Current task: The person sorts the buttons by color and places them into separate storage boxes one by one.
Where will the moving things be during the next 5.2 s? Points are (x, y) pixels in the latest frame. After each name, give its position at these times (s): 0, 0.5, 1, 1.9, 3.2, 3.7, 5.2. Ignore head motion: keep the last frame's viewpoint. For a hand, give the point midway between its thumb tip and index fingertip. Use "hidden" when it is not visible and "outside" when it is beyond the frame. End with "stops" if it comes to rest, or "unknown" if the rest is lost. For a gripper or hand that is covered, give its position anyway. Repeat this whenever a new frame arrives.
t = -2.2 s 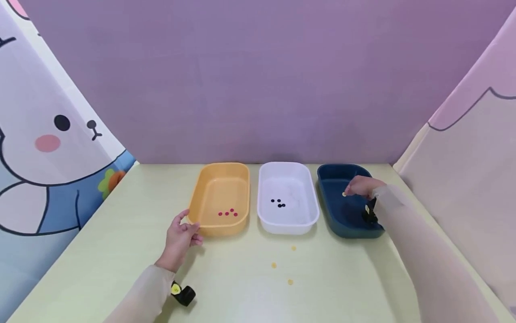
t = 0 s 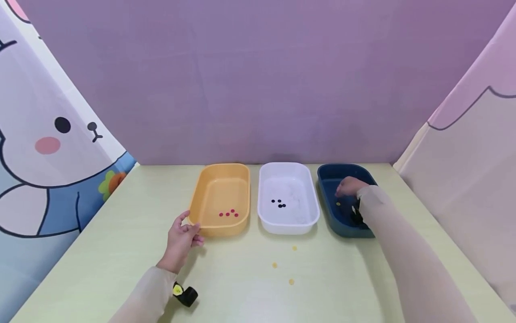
small yellow button: (291, 282) (291, 282) (291, 282) (291, 282) (291, 282) (291, 281) (302, 273)
right hand: (337, 195) (319, 192) (304, 218) (291, 260) (291, 283) (291, 284) (305, 274)

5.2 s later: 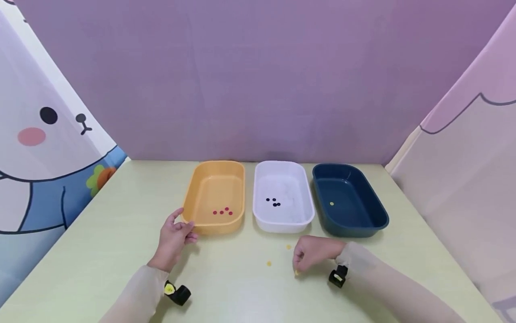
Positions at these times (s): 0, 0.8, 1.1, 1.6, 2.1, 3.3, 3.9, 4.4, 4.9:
small yellow button: (296, 273) (327, 263) (328, 254) (332, 226) (337, 209) (336, 196) (337, 201) (337, 203) (337, 206)
right hand: (298, 273) (328, 264) (329, 255) (332, 227) (336, 209) (335, 198) (337, 203) (339, 204) (336, 197)

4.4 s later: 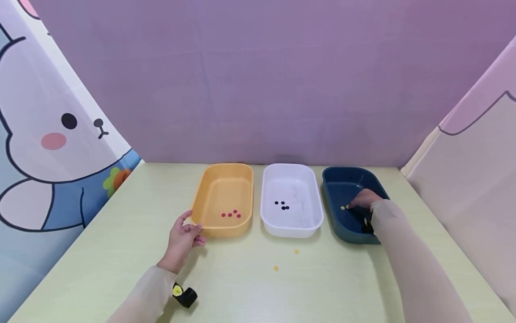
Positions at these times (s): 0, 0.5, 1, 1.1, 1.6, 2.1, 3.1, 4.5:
small yellow button: (297, 251) (297, 251) (297, 251) (297, 251) (297, 251) (297, 251) hidden (299, 262)
right hand: (350, 208) (347, 201) (331, 200) (327, 203) (312, 216) (299, 236) (295, 256) (297, 265)

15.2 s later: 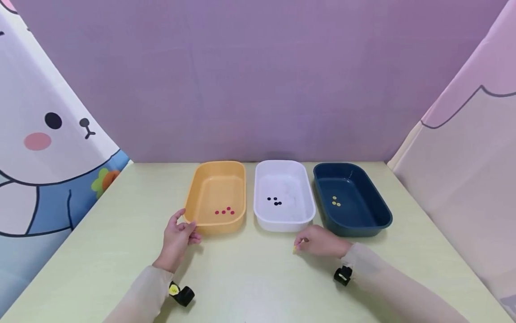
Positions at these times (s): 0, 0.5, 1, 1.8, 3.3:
small yellow button: (295, 249) (312, 239) (335, 237) (347, 225) hidden
right hand: (294, 250) (312, 242) (334, 240) (347, 227) unknown

